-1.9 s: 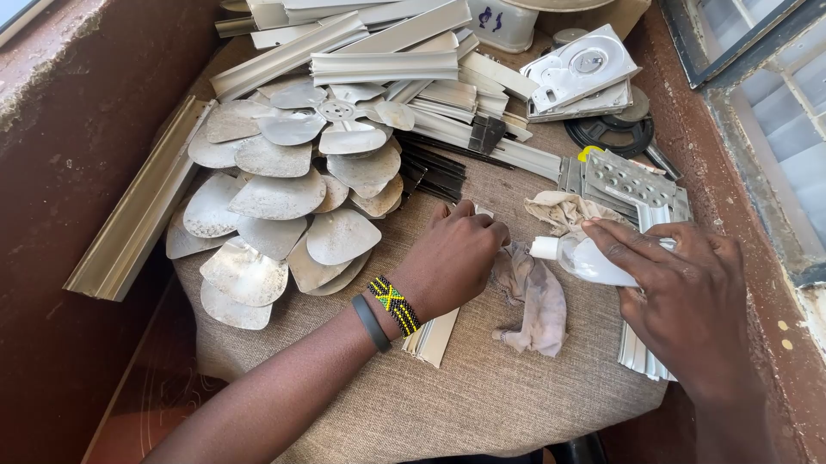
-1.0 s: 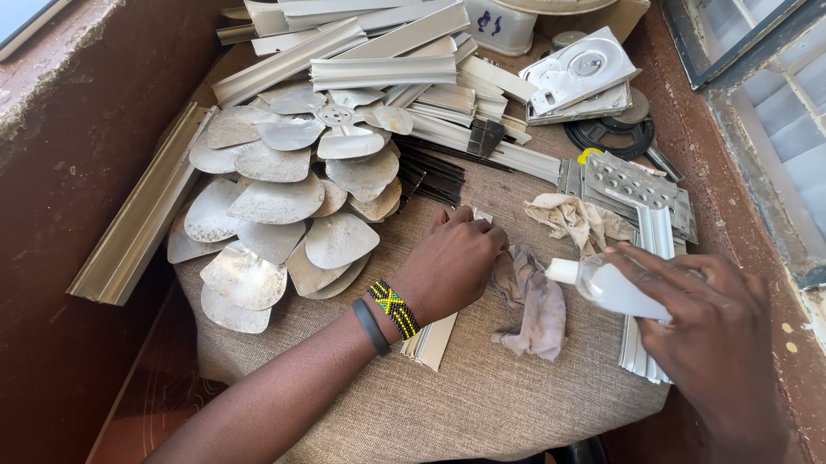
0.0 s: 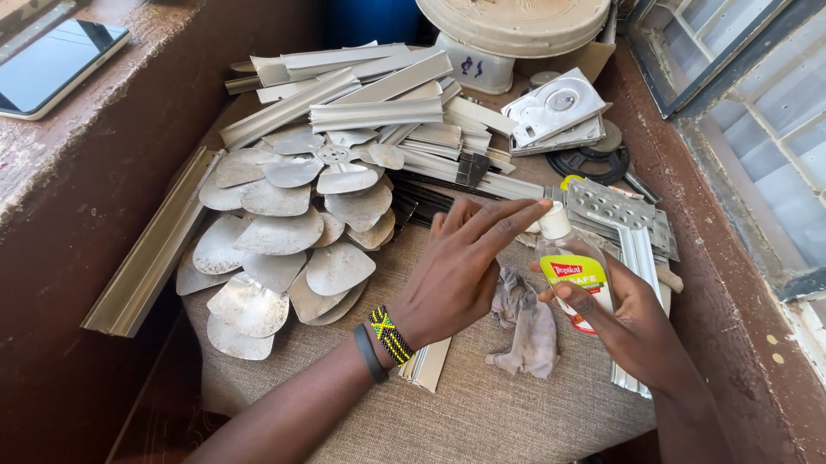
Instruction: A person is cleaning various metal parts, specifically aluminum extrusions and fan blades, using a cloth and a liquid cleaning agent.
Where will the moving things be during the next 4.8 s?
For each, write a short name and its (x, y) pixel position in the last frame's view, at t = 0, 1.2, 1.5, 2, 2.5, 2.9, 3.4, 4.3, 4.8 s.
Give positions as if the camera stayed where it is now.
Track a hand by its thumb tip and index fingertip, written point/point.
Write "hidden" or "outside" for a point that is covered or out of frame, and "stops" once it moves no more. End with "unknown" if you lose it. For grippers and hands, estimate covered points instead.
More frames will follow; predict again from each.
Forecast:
clear bottle with green and red label: (574, 275) (547, 142) stops
grey cleaning cloth: (525, 326) (525, 326) (525, 326) (530, 323) (546, 303) (547, 294) (544, 299) (562, 293) (507, 296)
grooved aluminum extrusion with a hole: (430, 354) (430, 354) (430, 354) (430, 354) (430, 354) (430, 354) (430, 354) (462, 311) (470, 323)
left hand: (488, 260)/(546, 202) (505, 290)/(499, 277) (501, 289)/(499, 276) (518, 309)/(518, 293) (523, 293)/(545, 298) (528, 287)/(549, 278) (525, 275)/(544, 266) (506, 289)/(494, 250) (493, 258)/(512, 291)
right hand: (561, 289)/(559, 245) (527, 154)/(551, 120) (544, 159)/(599, 117) (526, 349)/(546, 301) (537, 329)/(591, 250) (539, 319)/(530, 306) (549, 325)/(537, 305) (589, 310)/(584, 271) (504, 316)/(506, 263)

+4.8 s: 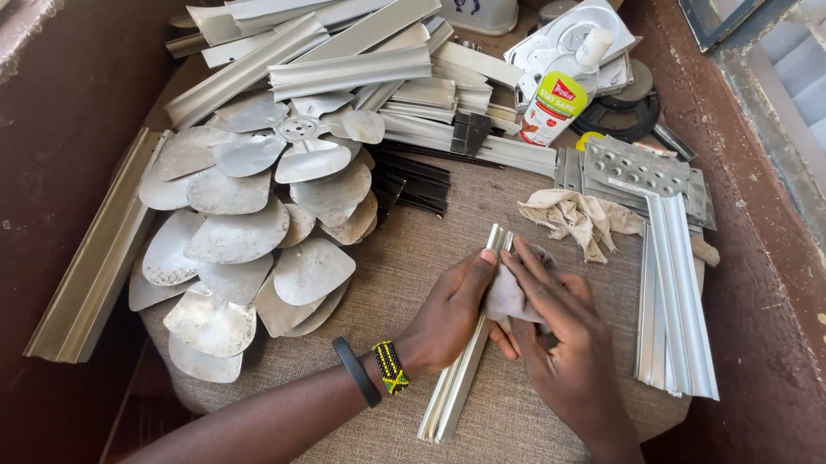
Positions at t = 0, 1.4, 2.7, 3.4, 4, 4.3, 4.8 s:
grey cleaning cloth: (515, 291) (537, 282) (552, 280) (524, 278) (612, 265) (566, 304) (513, 281)
grooved aluminum extrusion with a hole: (470, 335) (463, 323) (471, 320) (468, 336) (484, 330) stops
left hand: (496, 253)/(520, 288) (503, 258)/(538, 299) (510, 257)/(542, 308) (506, 256)/(520, 294) (501, 242)/(543, 271) (506, 248)/(534, 295) (497, 244)/(535, 301)
right hand: (511, 317)/(513, 256) (539, 280)/(548, 263) (562, 292)/(551, 270) (549, 304)/(545, 252) (658, 263)/(642, 237) (583, 316)/(569, 273) (512, 329)/(503, 282)

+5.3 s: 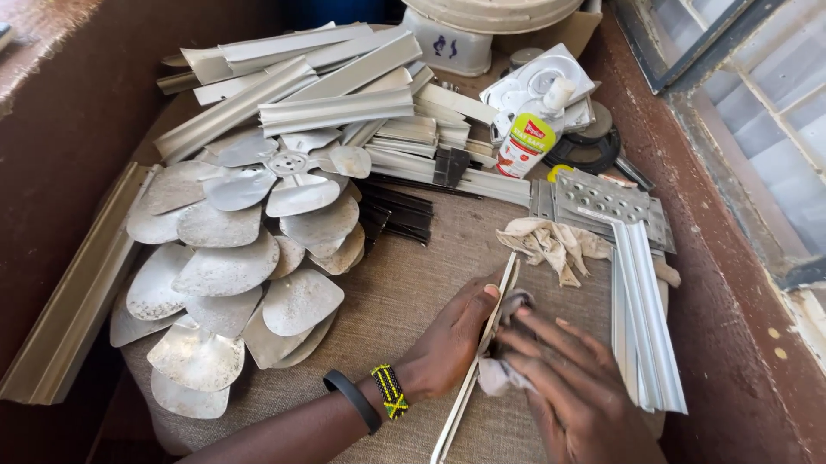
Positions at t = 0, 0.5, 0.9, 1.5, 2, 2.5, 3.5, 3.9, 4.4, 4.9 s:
grey cleaning cloth: (505, 349) (497, 373) (473, 447) (475, 413) (457, 417) (449, 444) (457, 419) (471, 329) (469, 326) (457, 354)
grooved aluminum extrusion with a hole: (478, 358) (475, 360) (476, 355) (473, 343) (476, 340) (467, 339) (465, 344) (456, 343) stops
left hand: (494, 287)/(520, 271) (491, 287)/(514, 308) (492, 285)/(517, 311) (484, 275)/(519, 301) (475, 271)/(505, 296) (467, 265)/(517, 293) (466, 267)/(510, 293) (458, 271)/(501, 288) (462, 276)/(469, 307) (457, 266)/(475, 295)
right hand: (523, 384)/(502, 364) (515, 400)/(492, 362) outside/(476, 444) (488, 410)/(478, 357) (478, 417)/(472, 361) (466, 423)/(453, 414) (464, 435)/(457, 392) (455, 383)/(460, 369) (467, 351)/(475, 290) (454, 374)/(464, 312)

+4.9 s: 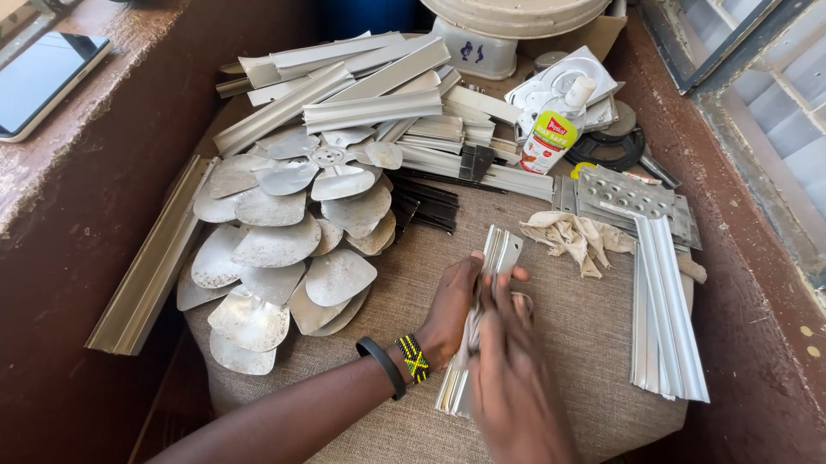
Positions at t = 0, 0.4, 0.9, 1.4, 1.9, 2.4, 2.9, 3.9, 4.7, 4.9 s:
grey cleaning cloth: (479, 329) (468, 424) (532, 406) (452, 413) (463, 396) (513, 355) (473, 374) (480, 377) (498, 357) (501, 376)
grooved aluminum extrusion with a hole: (478, 321) (482, 320) (481, 319) (482, 313) (486, 309) (488, 317) (489, 312) (485, 317) (494, 320) (493, 322)
left hand: (480, 251)/(496, 277) (476, 247)/(521, 276) (483, 256)/(515, 278) (484, 250)/(511, 269) (485, 248)/(515, 268) (495, 246)/(533, 284) (494, 247)/(534, 283) (493, 250)/(518, 267) (515, 265)/(521, 289) (516, 265)/(527, 286)
right hand: (475, 347)/(486, 290) outside/(453, 381) (575, 423)/(546, 392) (464, 433)/(452, 407) (461, 434)/(456, 399) (528, 362)/(524, 336) (481, 402)/(473, 376) (475, 412)/(458, 393) (520, 350)/(498, 337) (501, 423)/(468, 404)

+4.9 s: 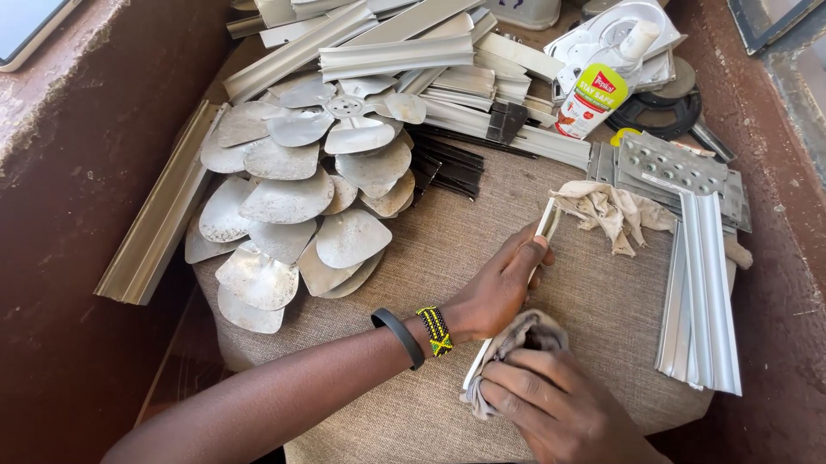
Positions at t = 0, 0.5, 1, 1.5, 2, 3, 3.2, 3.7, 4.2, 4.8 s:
grey cleaning cloth: (518, 354) (542, 306) (546, 281) (556, 229) (544, 248) (537, 306) (528, 303) (558, 272) (569, 246) (531, 284)
left hand: (543, 237)/(553, 260) (535, 235)/(554, 240) (530, 233)/(553, 252) (535, 230)/(547, 210) (529, 224)/(563, 217) (512, 217)/(546, 256) (519, 217)/(551, 272) (525, 220)/(563, 256) (532, 222)/(546, 279) (530, 221)/(549, 263)
right hand: (515, 402)/(481, 380) (530, 338)/(521, 308) (505, 323)/(529, 262) (539, 270)/(544, 229) (547, 284)/(534, 233) (499, 375)/(485, 331) (520, 344)/(514, 307) (579, 248)/(549, 228) (623, 219)/(579, 204) (533, 302)/(552, 309)

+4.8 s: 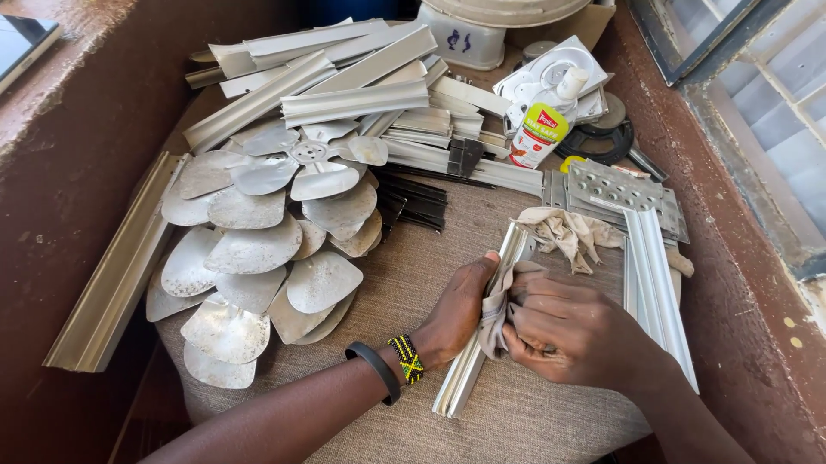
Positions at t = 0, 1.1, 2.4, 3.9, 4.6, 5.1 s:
grey cleaning cloth: (499, 313) (519, 295) (522, 328) outside (515, 272) (580, 237)
grooved aluminum extrusion with a hole: (483, 321) (488, 326) (488, 323) (468, 292) (486, 325) (476, 326)
left hand: (494, 252)/(515, 290) (506, 257)/(542, 288) (500, 254)/(532, 294) (453, 223)/(483, 244) (486, 242)/(496, 276) (499, 248)/(516, 255)
right hand: (503, 331)/(521, 336) (514, 350)/(547, 343) (491, 402)/(508, 406) outside (519, 283)/(518, 262) (645, 240)/(649, 205)

